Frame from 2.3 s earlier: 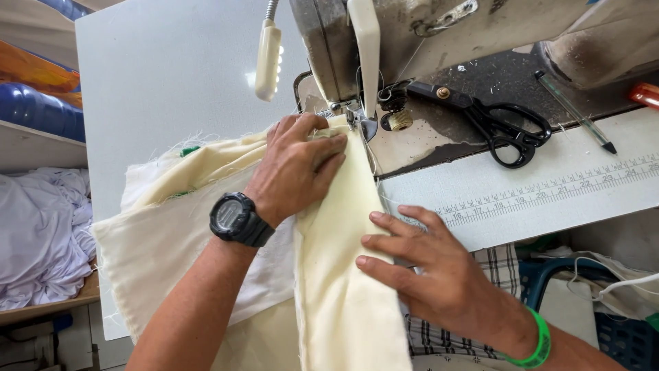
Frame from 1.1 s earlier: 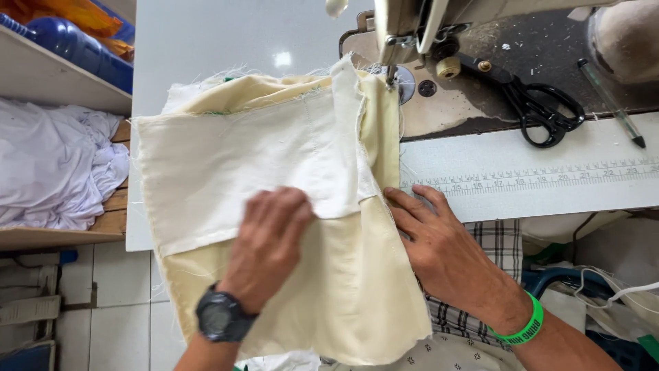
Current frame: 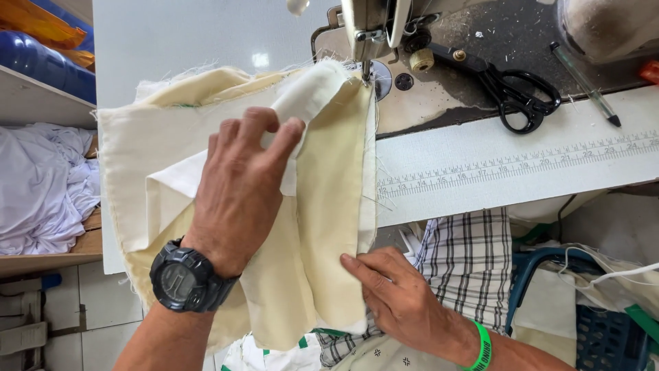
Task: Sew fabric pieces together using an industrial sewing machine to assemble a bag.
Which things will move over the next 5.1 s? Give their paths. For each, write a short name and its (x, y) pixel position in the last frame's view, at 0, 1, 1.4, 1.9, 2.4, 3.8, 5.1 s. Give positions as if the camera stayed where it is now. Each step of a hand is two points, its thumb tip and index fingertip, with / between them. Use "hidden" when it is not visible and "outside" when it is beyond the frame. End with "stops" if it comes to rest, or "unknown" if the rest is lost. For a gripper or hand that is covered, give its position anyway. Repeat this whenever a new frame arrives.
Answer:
cream and white fabric bag with green handles: (247, 206) (264, 206) (265, 209) (248, 188) (257, 187) (264, 198) (274, 196)
left hand: (253, 167)/(296, 130) (341, 190)/(325, 154) (359, 187)/(359, 141) (311, 237)/(361, 185) (362, 275)/(386, 234) (366, 150)/(374, 132) (362, 149)/(358, 149)
right hand: (368, 277)/(349, 256) (403, 257)/(413, 274) (404, 263)/(406, 269) (391, 257)/(399, 257) (391, 275)/(397, 256) (402, 262)/(406, 239) (385, 270)/(387, 264)

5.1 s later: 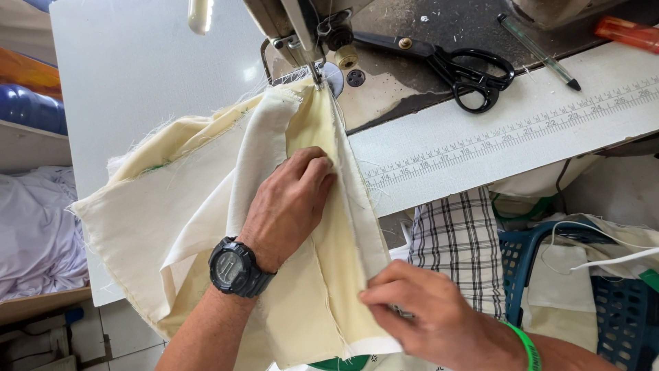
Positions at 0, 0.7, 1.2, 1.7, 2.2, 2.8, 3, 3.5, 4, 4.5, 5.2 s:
cream and white fabric bag with green handles: (239, 239) (234, 244) (248, 257) (246, 249) (246, 245) (246, 244) (247, 242) (245, 225) (246, 207) (252, 220) (266, 218)
left hand: (329, 174)/(325, 174) (344, 193)/(339, 176) (343, 156)/(323, 122) (341, 160)/(329, 120) (342, 161)/(326, 112) (352, 168)/(330, 110) (350, 164)/(330, 105) (338, 140)/(321, 80) (307, 234)/(251, 166) (241, 280)/(235, 296) (213, 279)/(205, 283)
right hand: (366, 302)/(364, 297) (390, 245)/(385, 217) (355, 188)/(355, 165) (355, 193)/(357, 168) (356, 193)/(356, 167) (358, 194)/(360, 167) (358, 189)/(360, 161) (346, 161)/(347, 131) (427, 282)/(427, 261) (412, 279)/(422, 271) (399, 274)/(404, 251)

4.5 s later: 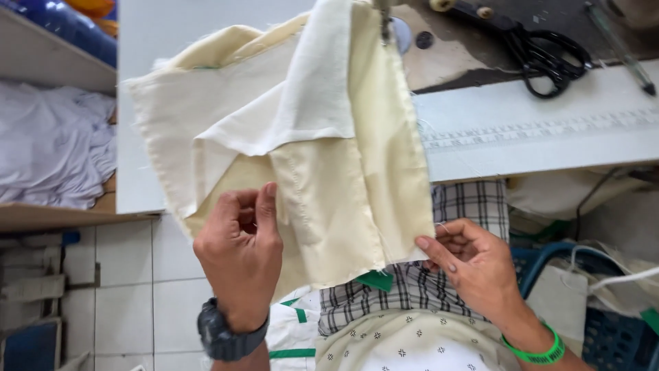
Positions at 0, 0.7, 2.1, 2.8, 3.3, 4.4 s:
cream and white fabric bag with green handles: (283, 153) (296, 156) (291, 154) (268, 150) (282, 146) (287, 150)
left hand: (272, 190)/(261, 206) (245, 184)/(235, 188) (253, 127)/(268, 73) (261, 139)/(256, 154) (352, 182)/(314, 191) (396, 298)/(376, 198)
right hand: (424, 245)/(435, 240) (413, 237)/(420, 220) (431, 238)/(450, 213) (418, 247)/(424, 244) (421, 249)/(427, 244) (420, 247)/(426, 251)

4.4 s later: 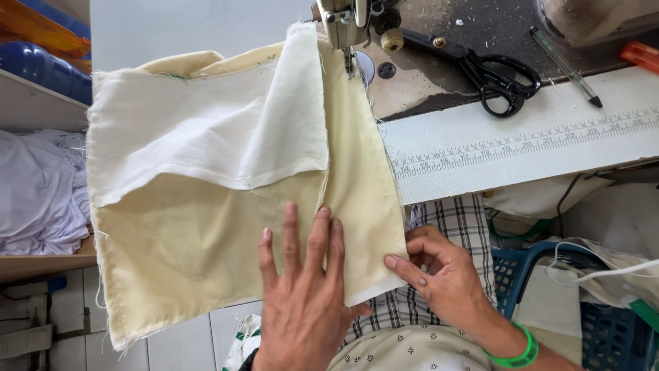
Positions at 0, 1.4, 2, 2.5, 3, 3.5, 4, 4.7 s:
cream and white fabric bag with green handles: (245, 183) (230, 172) (233, 174) (229, 164) (232, 164) (234, 169) (229, 171) (227, 180)
left hand: (372, 314)/(335, 220) (312, 169)/(314, 140) (370, 241)/(367, 217) (370, 260)/(370, 242) (371, 255)/(379, 248) (377, 267)/(384, 257) (375, 273)/(381, 260) (354, 148)/(358, 144)
right hand: (388, 261)/(395, 263) (371, 264)/(397, 276) (379, 262)/(403, 278) (397, 267)/(399, 247) (395, 261)/(402, 244) (395, 269)/(402, 256) (394, 274)/(398, 259) (392, 226)/(385, 224)

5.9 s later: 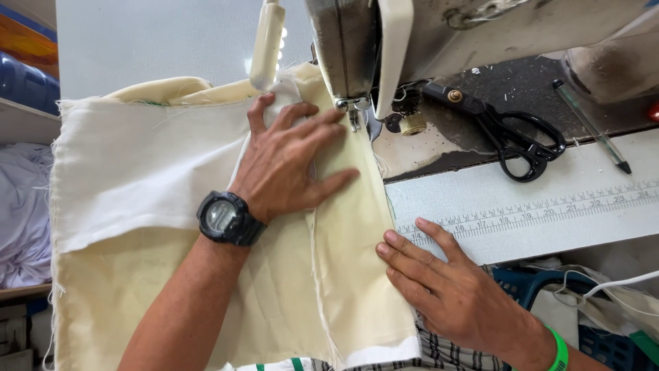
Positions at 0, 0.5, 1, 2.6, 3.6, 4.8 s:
cream and white fabric bag with green handles: (224, 229) (218, 218) (221, 213) (222, 142) (220, 165) (214, 149)
left hand: (355, 172)/(346, 123) (316, 70)/(319, 76) (324, 77)/(327, 73) unknown
right hand: (403, 284)/(391, 275) (399, 273)/(388, 263) (392, 278)/(384, 265) (392, 234)/(387, 202) (384, 257)/(381, 240) (388, 277)/(386, 254)

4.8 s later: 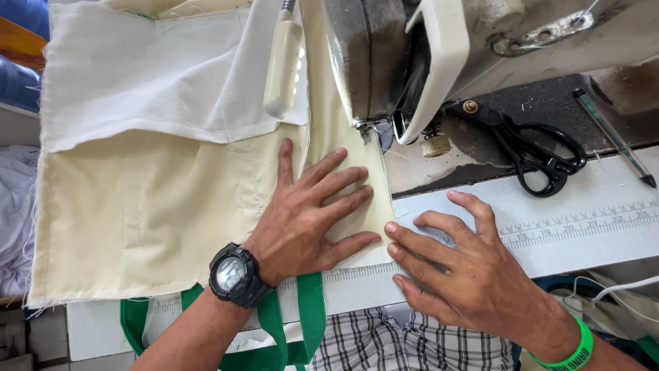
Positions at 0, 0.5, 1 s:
cream and white fabric bag with green handles: (211, 139) (201, 109) (186, 83)
left hand: (378, 237)/(369, 196) (364, 207)/(358, 162) (349, 174)/(343, 135)
right hand: (395, 274)/(392, 250) (381, 238)/(378, 214) (370, 216)/(366, 184)

